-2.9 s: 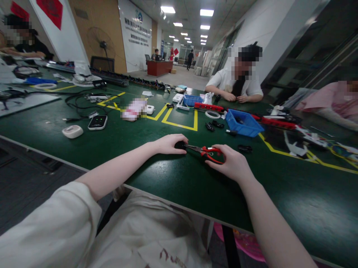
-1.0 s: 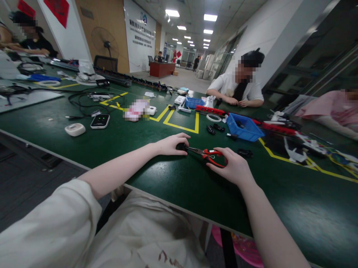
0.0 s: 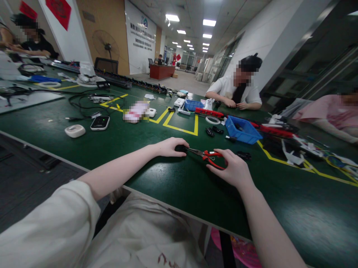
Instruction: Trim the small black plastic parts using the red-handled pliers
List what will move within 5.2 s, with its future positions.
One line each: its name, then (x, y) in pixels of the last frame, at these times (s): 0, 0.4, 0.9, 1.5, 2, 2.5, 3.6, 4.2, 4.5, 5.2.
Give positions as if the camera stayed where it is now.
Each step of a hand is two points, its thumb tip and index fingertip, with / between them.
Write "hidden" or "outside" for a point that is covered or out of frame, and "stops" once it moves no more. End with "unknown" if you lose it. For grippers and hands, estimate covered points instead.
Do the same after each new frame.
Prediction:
left hand: (185, 156)/(190, 149) (184, 155)/(190, 148) (186, 152)/(190, 147) (186, 156)/(190, 146) (183, 150)/(183, 150) (183, 152)/(181, 152) (182, 152)/(182, 152) (181, 149)/(181, 151) (186, 142)/(186, 143) (190, 142)/(190, 139)

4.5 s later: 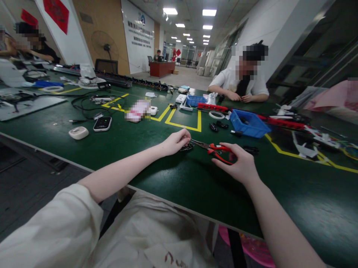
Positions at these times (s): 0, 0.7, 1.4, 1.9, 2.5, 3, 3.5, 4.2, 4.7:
red-handled pliers: (214, 150) (215, 148) (215, 149) (212, 153) (213, 157) (213, 159) stops
left hand: (189, 139)/(189, 140) (193, 139)/(194, 135) (193, 139)/(195, 136) (187, 154)/(186, 149) (186, 152)/(187, 150) (189, 151)/(190, 150) stops
right hand: (214, 158)/(219, 144) (214, 157)/(219, 144) (215, 157)/(218, 147) (213, 160)/(216, 152) (214, 163)/(216, 155) stops

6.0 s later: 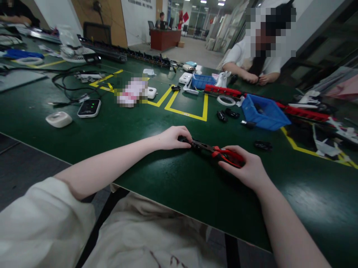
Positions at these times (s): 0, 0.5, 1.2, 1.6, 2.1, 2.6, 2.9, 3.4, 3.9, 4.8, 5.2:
red-handled pliers: (218, 153) (218, 150) (222, 147) (220, 147) (215, 147) (213, 148) (220, 144) (222, 142) (219, 144) (229, 147) (229, 147)
small black plastic part: (191, 143) (191, 142) (195, 145) (188, 136) (190, 137) (191, 138) (193, 141) (193, 141) (196, 142) (192, 140) (194, 137)
left hand: (190, 146)/(191, 144) (190, 145)/(191, 143) (191, 147)/(192, 146) (188, 138)/(189, 138) (188, 138)/(189, 138) (189, 141)/(189, 141) stops
right hand: (219, 162)/(222, 150) (217, 161)/(221, 150) (222, 157)/(230, 141) (219, 159)/(228, 142) (217, 159)/(224, 143) (213, 159)/(221, 146) (219, 155)/(229, 142) (220, 152)/(231, 141) (213, 148)/(214, 135) (195, 140)/(193, 143) (196, 139)/(196, 141)

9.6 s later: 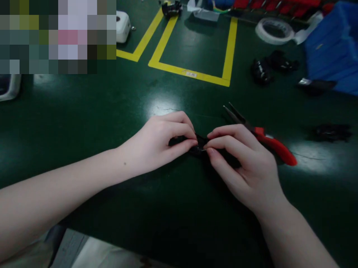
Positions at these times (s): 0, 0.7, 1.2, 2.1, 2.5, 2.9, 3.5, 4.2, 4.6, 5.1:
small black plastic part: (197, 145) (197, 144) (197, 144) (200, 148) (196, 144) (193, 141) (190, 137) (195, 154) stops
left hand: (196, 142)/(197, 148) (194, 141)/(198, 148) (194, 142)/(195, 146) (196, 142)/(195, 145) (195, 141)/(194, 143) (193, 140)/(193, 142) (195, 139)/(197, 142) (192, 162)/(199, 157) (192, 163)/(201, 158) (192, 160)/(203, 158)
right hand: (210, 149)/(201, 152) (206, 156)/(193, 154) (205, 153)/(200, 151) (211, 155)/(203, 150) (202, 159)/(192, 156) (202, 153)/(190, 151) (201, 149)/(198, 147) (212, 159)/(205, 158) (207, 161)/(201, 159) (211, 159)/(206, 159)

